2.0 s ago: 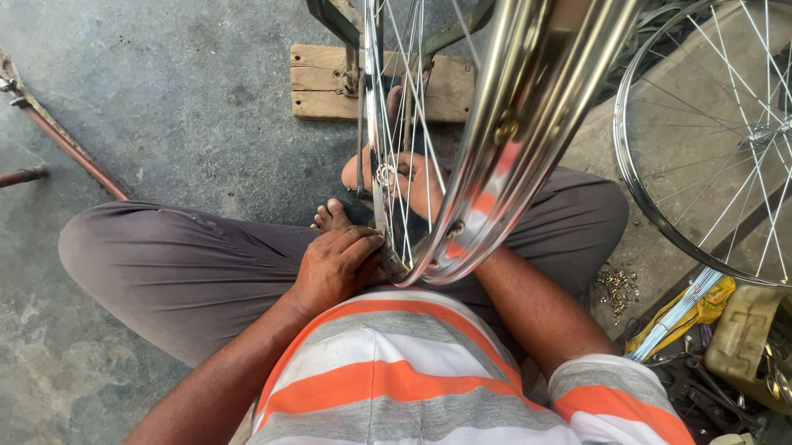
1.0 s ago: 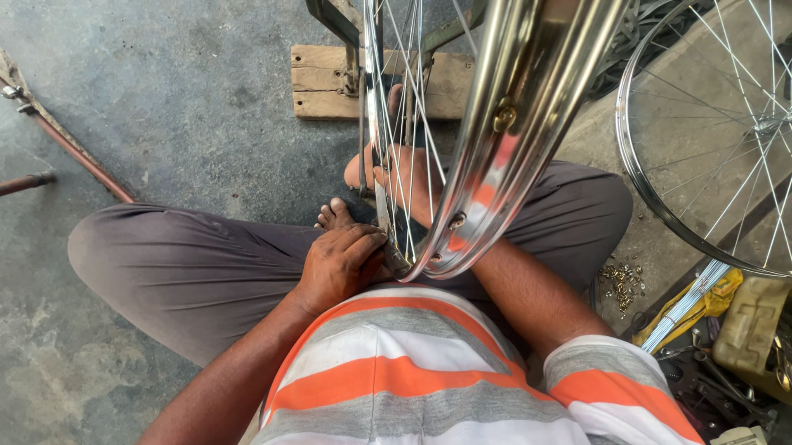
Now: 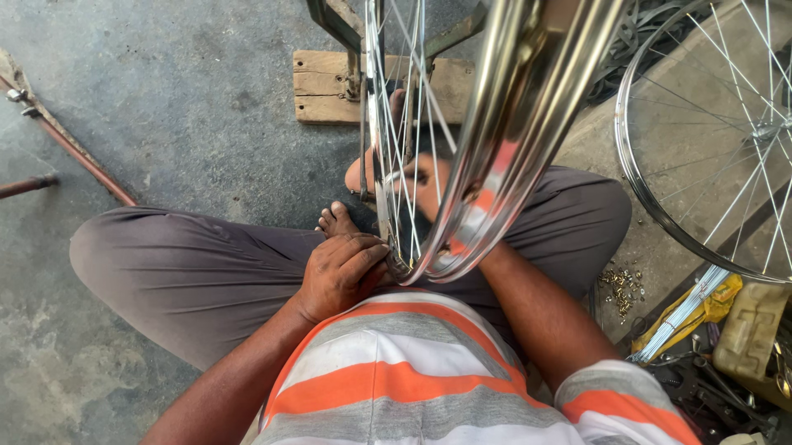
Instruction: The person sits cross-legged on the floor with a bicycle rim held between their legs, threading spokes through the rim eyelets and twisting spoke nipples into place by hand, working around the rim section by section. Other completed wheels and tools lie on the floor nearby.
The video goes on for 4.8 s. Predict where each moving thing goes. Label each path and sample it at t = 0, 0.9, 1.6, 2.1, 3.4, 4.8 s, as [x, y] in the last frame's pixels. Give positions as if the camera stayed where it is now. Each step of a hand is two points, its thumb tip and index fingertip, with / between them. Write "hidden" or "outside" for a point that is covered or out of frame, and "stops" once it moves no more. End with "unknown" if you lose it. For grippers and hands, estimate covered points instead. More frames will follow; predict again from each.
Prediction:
chrome spoked bicycle wheel: [465, 117] [466, 121] [462, 123] [434, 124] [452, 122] [449, 121]
small round metal spoke wrench: [394, 178] [392, 166] [386, 164] hidden [380, 187] [380, 198]
left hand: [388, 265]/[384, 248] [391, 270]/[389, 248] [390, 271]/[387, 245] [378, 260]/[382, 243] [363, 219]/[364, 205] [383, 203]/[397, 187]
right hand: [400, 182]/[410, 175] [391, 177]/[390, 160] [372, 175]/[381, 158] [397, 178]/[403, 160] [389, 190]/[374, 187] [406, 259]/[410, 244]

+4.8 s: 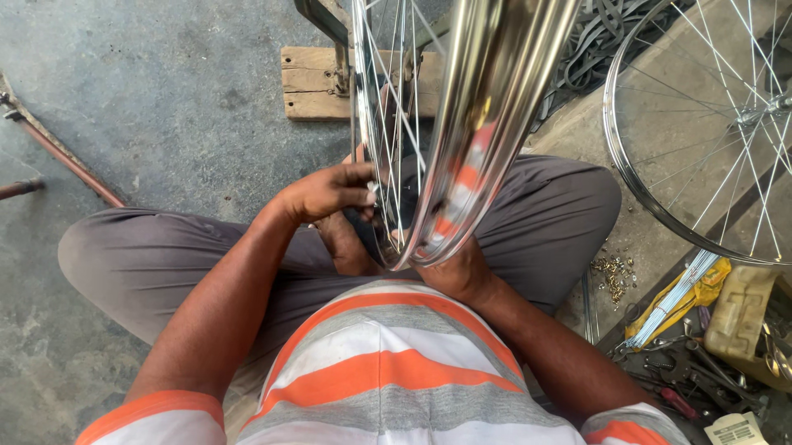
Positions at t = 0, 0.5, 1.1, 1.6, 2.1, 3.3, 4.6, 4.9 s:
chrome spoked bicycle wheel: [439, 114] [426, 114] outside outside outside outside outside outside
left hand: [376, 198]/[390, 182] [376, 176]/[371, 162] [360, 169]/[363, 163] [365, 196]/[385, 179] [365, 189]/[371, 181] [371, 175]/[366, 151] [372, 169]/[373, 156] [348, 138]/[351, 129]
right hand: [400, 253]/[404, 237] [398, 240]/[397, 219] [391, 232]/[390, 223] [385, 256]/[398, 243] [380, 248]/[387, 234] stops

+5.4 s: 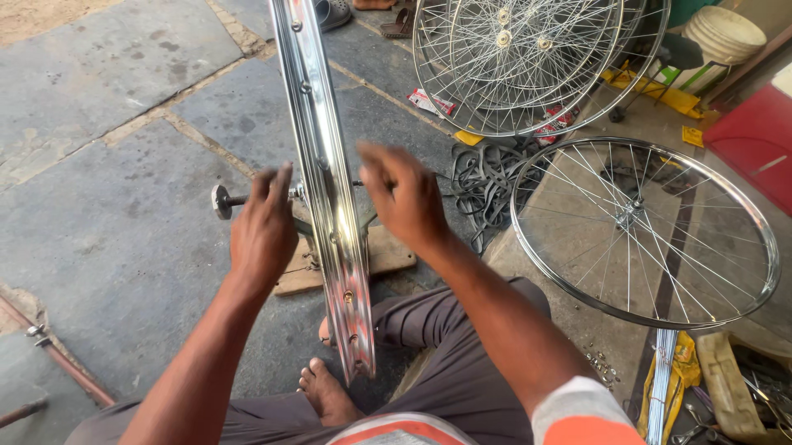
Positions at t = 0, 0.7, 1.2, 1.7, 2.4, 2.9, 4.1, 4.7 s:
left hand: [279, 207]/[284, 178] [286, 194]/[285, 198] [281, 197]/[279, 200] [279, 196]/[280, 197] [281, 198]/[291, 178] [344, 375]/[347, 371] [329, 330]/[332, 345] [324, 337]/[320, 337]
right hand: [368, 176]/[365, 155] [312, 70]/[307, 38] [339, 290]/[343, 240] [378, 306]/[367, 295] [382, 334]/[376, 317] [378, 387]/[367, 376] [380, 326]/[380, 327] [384, 326]/[385, 326]

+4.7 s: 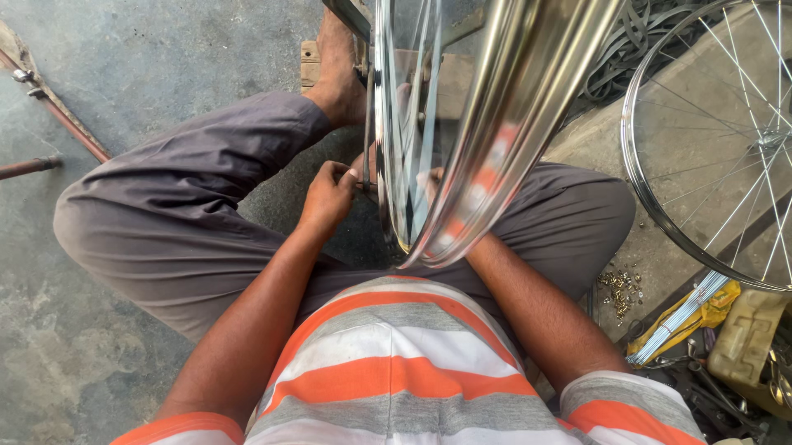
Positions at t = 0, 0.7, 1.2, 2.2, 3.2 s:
chrome spoked bicycle wheel: [463, 111] [463, 111] [476, 119] [490, 114] [485, 119]
left hand: [352, 174]/[347, 172] [381, 245]/[382, 223] [383, 247]/[382, 226] [390, 262]/[389, 240] [389, 258]/[389, 238]
right hand: [417, 179]/[418, 179] [420, 181]/[420, 180] [422, 178]/[423, 178] [397, 171]/[397, 162] [385, 187]/[378, 171]

